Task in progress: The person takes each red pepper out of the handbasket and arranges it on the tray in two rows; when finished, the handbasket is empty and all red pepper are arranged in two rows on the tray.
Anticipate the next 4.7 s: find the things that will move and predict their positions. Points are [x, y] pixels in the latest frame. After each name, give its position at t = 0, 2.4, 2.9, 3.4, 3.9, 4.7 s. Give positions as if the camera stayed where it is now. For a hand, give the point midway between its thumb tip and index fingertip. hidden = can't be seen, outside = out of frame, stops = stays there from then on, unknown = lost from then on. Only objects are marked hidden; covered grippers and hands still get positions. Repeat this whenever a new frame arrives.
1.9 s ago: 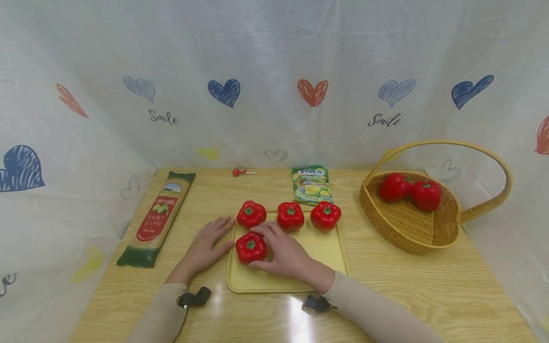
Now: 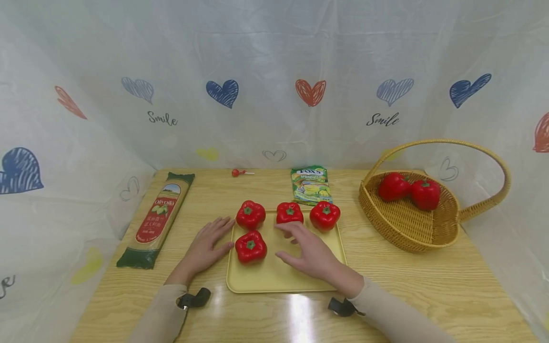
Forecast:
right hand: [273, 242] [358, 210] [372, 201] [383, 191] [395, 180] [399, 174]

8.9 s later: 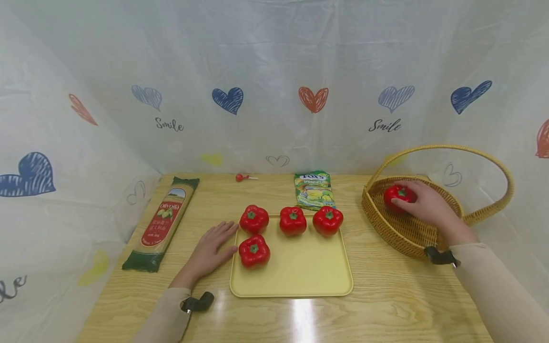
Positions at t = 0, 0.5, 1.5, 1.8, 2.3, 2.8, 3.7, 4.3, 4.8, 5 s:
red bell pepper: [399, 198] [400, 200] [398, 204] [397, 206] [391, 209] [380, 218] [359, 231] [346, 238] [332, 244] [326, 246]
right hand: [394, 192] [394, 196] [394, 200] [392, 201] [386, 206] [374, 216] [352, 230] [339, 238] [325, 244] [318, 246]

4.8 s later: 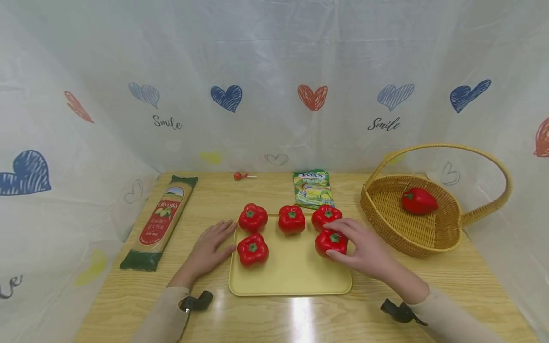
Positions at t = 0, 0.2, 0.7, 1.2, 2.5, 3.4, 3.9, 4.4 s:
red bell pepper: [331, 243] [325, 244] [312, 247] [302, 249] [291, 251] stops
right hand: [324, 243] [317, 244] [303, 248] [293, 251] [282, 252] [285, 251] [294, 248] [305, 244]

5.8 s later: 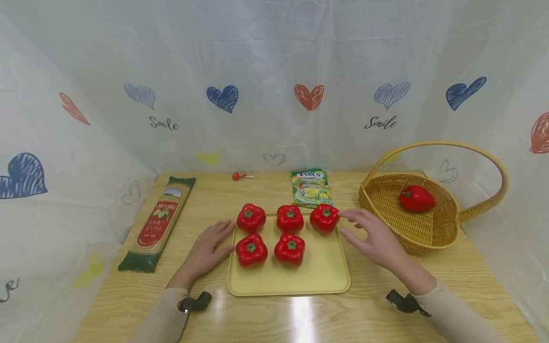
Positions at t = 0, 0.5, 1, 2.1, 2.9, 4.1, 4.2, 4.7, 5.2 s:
right hand: [340, 225] [356, 212] [369, 205] [397, 183] [400, 183] [406, 198] stops

